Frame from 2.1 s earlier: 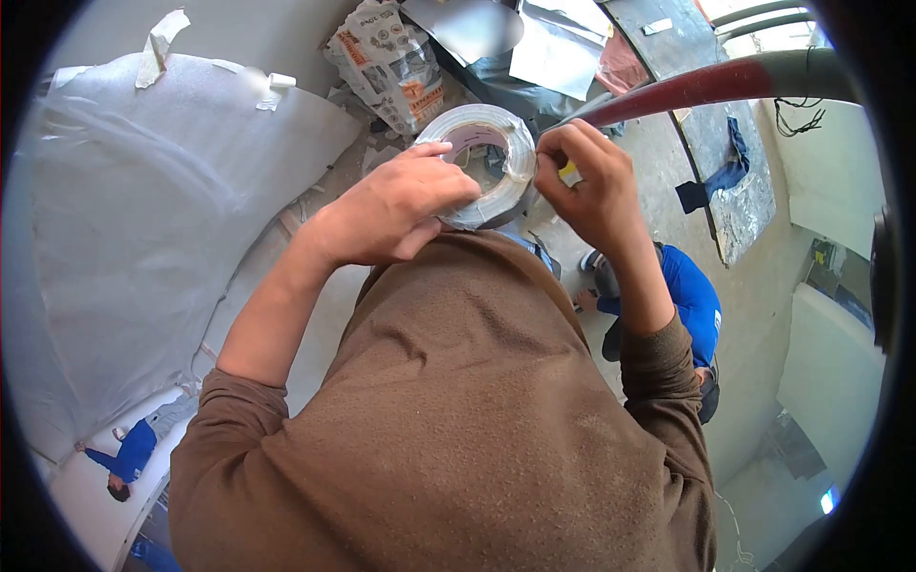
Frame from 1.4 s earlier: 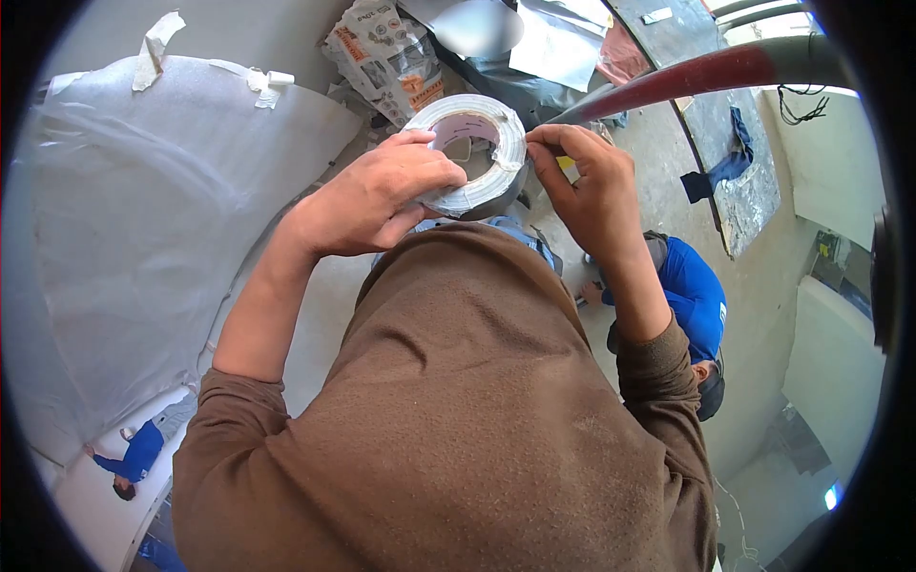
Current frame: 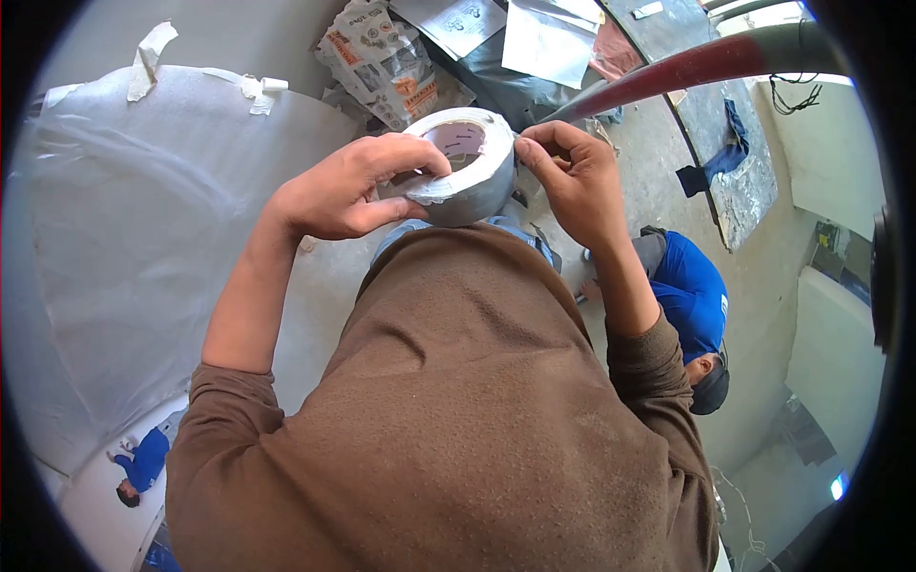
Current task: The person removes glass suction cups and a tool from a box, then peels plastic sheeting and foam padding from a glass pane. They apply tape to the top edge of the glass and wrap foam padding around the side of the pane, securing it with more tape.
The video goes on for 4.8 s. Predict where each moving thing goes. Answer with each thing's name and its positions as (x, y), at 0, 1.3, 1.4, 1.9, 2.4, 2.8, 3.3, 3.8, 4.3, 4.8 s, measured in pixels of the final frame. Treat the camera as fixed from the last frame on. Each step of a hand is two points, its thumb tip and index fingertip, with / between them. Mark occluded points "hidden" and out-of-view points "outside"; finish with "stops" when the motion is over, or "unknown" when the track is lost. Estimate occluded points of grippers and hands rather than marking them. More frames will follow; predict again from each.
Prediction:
roll of silver duct tape: (461, 166) (532, 121) (492, 138) (456, 155) (464, 156) (477, 171) (633, 214) (725, 253) (746, 101) (799, 151)
strip of silver duct tape: hidden hidden hidden hidden hidden (569, 182) (642, 236) (684, 232) (725, 228) (763, 225)
left hand: (411, 204)/(440, 173) (532, 167)/(471, 58) (494, 145)/(470, 85) (436, 114)/(449, 124) (479, 187)/(479, 143) (513, 174)/(504, 163) (646, 232)/(638, 214) (768, 251)/(761, 240) (760, 149)/(770, 130) (776, 184)/(768, 175)
right hand: (523, 146)/(522, 146) (553, 92)/(559, 89) (599, 102)/(601, 107) (458, 184)/(492, 80) (526, 161)/(522, 139) (608, 191)/(634, 150) (641, 238)/(646, 227) (768, 259)/(775, 250) (829, 305)/(843, 297) (748, 229)/(756, 192)

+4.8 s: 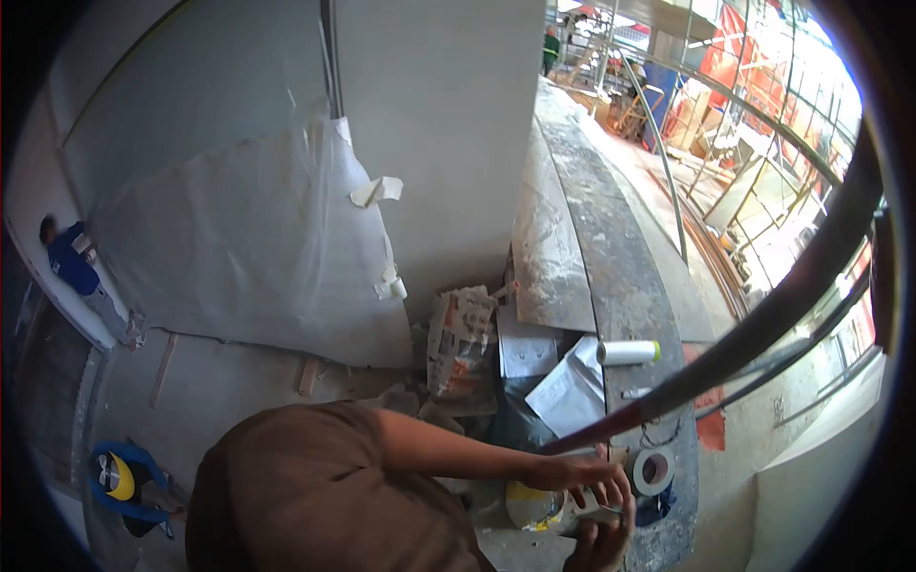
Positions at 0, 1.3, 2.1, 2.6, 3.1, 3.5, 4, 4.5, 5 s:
strip of silver duct tape: (598, 518) outside stops
left hand: (612, 485)/(623, 491) outside outside unknown
right hand: (583, 517)/(600, 495) outside outside unknown

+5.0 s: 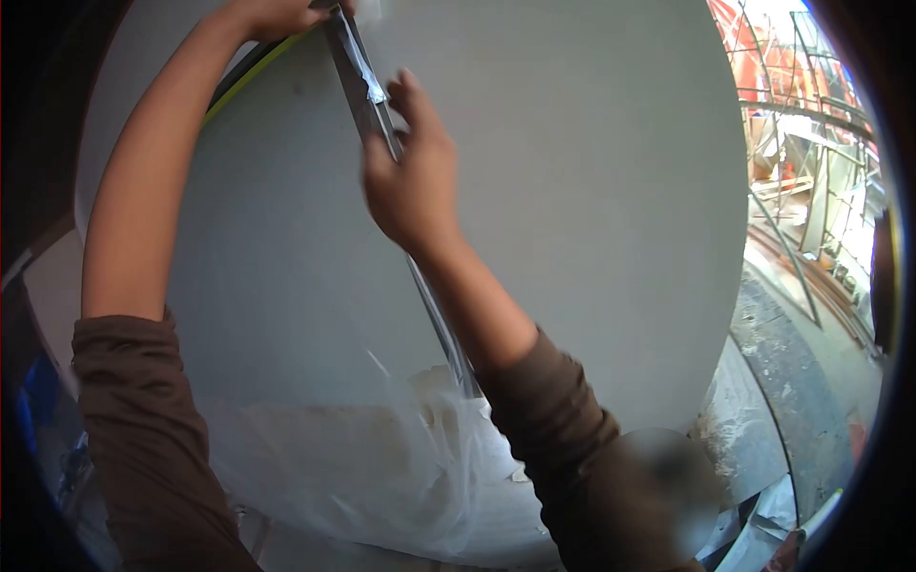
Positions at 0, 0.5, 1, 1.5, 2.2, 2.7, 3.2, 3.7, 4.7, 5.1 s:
strip of silver duct tape: (359, 60) (401, 72) hidden hidden hidden hidden hidden hidden (374, 172) hidden
left hand: (331, 17)/(337, 14) (334, 67)/(363, 75) (351, 67)/(372, 62) (354, 60)/(349, 57) (505, 503)/(509, 483) outside unknown
right hand: (372, 131)/(405, 74) (576, 410)/(586, 386) (593, 516)/(596, 502) (611, 523)/(613, 510) unknown

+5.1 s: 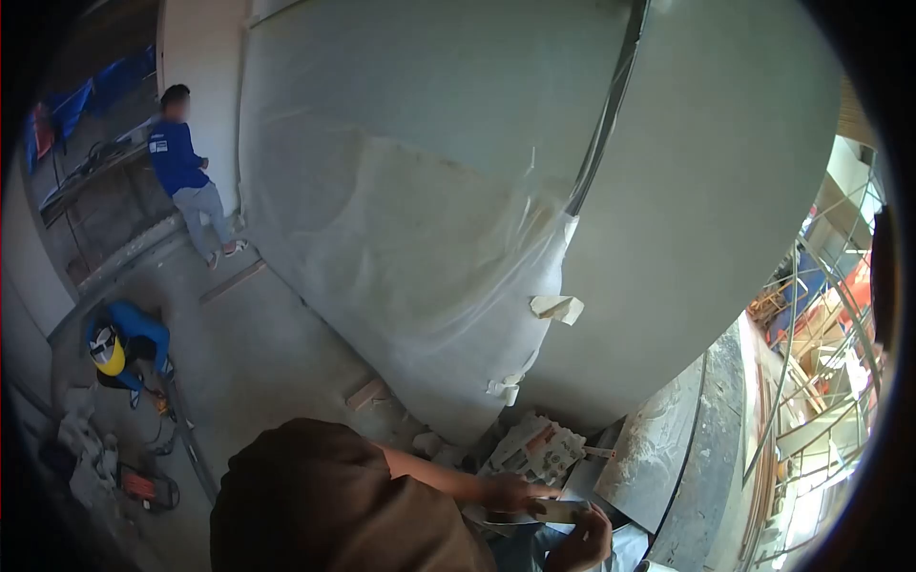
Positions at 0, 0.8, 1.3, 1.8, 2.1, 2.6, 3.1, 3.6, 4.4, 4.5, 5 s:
roll of silver duct tape: (501, 512) (509, 484) (523, 522) (537, 558) outside (685, 522) (677, 533) stops
strip of silver duct tape: (561, 511) (527, 523) (535, 552) outside outside outside (622, 527) (573, 285) (574, 311) (577, 321) (583, 313)
left hand: (537, 517)/(562, 491) (523, 503)/(520, 497) (537, 539)/(529, 533) (563, 563)/(554, 558) outside (683, 551)/(685, 541) (625, 524)/(639, 510) (581, 265)/(577, 261) (565, 303)/(570, 303) (569, 314)/(576, 313) (584, 306)/(586, 301)
right hand: (586, 515)/(584, 513) (554, 535)/(609, 545) (527, 541)/(553, 523) (551, 571)/outside outside outside (603, 532)/(634, 513) (547, 312)/(564, 298) (577, 303)/(580, 289) (578, 308)/(581, 300) (599, 314)/(596, 308)

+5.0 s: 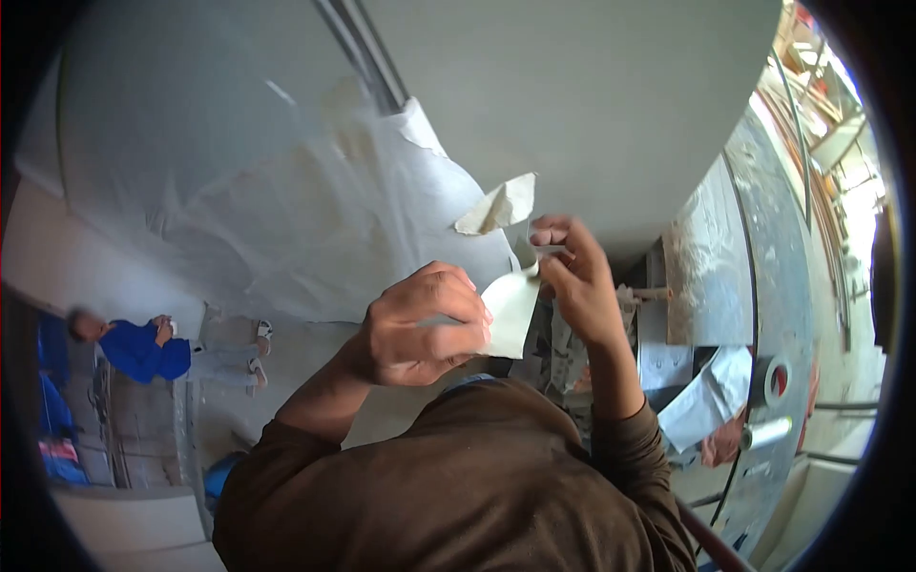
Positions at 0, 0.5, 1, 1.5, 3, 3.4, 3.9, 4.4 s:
strip of silver duct tape: (507, 309) (344, 277) (306, 294) (336, 272) (484, 289) (487, 273) (491, 252) (486, 284)
crumpled scrap of masking tape: (499, 206) (499, 206) (499, 206) (485, 220) (512, 216) (534, 224) (581, 266) hidden
clear plastic sheeting: (236, 157) (236, 157) (257, 167) (259, 147) stops
left hand: (487, 347)/(485, 341) (297, 267)/(277, 255) (255, 291)/(242, 275) (290, 266)/(278, 243) (495, 270)/(494, 249) (497, 221)/(502, 214) (495, 207)/(495, 203) (494, 279)/(492, 239)
right hand: (545, 250)/(535, 237) (438, 299)/(432, 294) (410, 214)/(423, 215) (505, 212)/(502, 204) (515, 229)/(515, 225) (518, 225)/(513, 216) (565, 287)/(561, 274) (508, 144)/(510, 130)

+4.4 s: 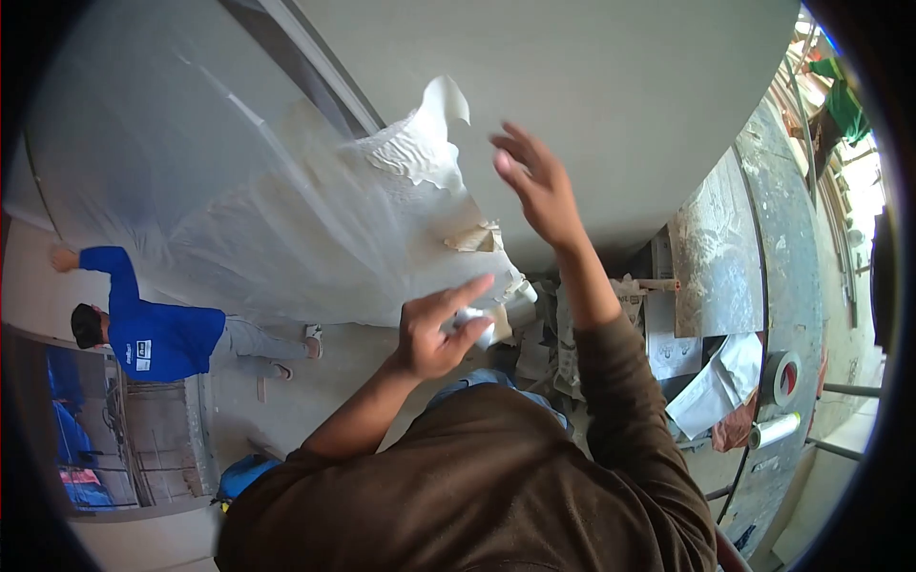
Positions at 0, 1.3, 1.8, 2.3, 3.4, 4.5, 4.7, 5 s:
strip of silver duct tape: (479, 326) (357, 343) (345, 341) (358, 282) (365, 188) (378, 185) (377, 178) (372, 184)
left hand: (489, 318)/(484, 275) (353, 336)/(338, 306) (337, 338)/(320, 307) (321, 256)/(286, 207) (337, 149)/(333, 138) (350, 145)/(348, 135) (351, 140)/(349, 131) (343, 158)/(326, 136)
right hand: (497, 157)/(499, 136) (396, 117)/(381, 153) (419, 94)/(407, 118) (392, 326)/(394, 306) (382, 241)/(403, 251) (397, 241)/(418, 247) (394, 228)/(408, 228) (394, 234)/(406, 233)

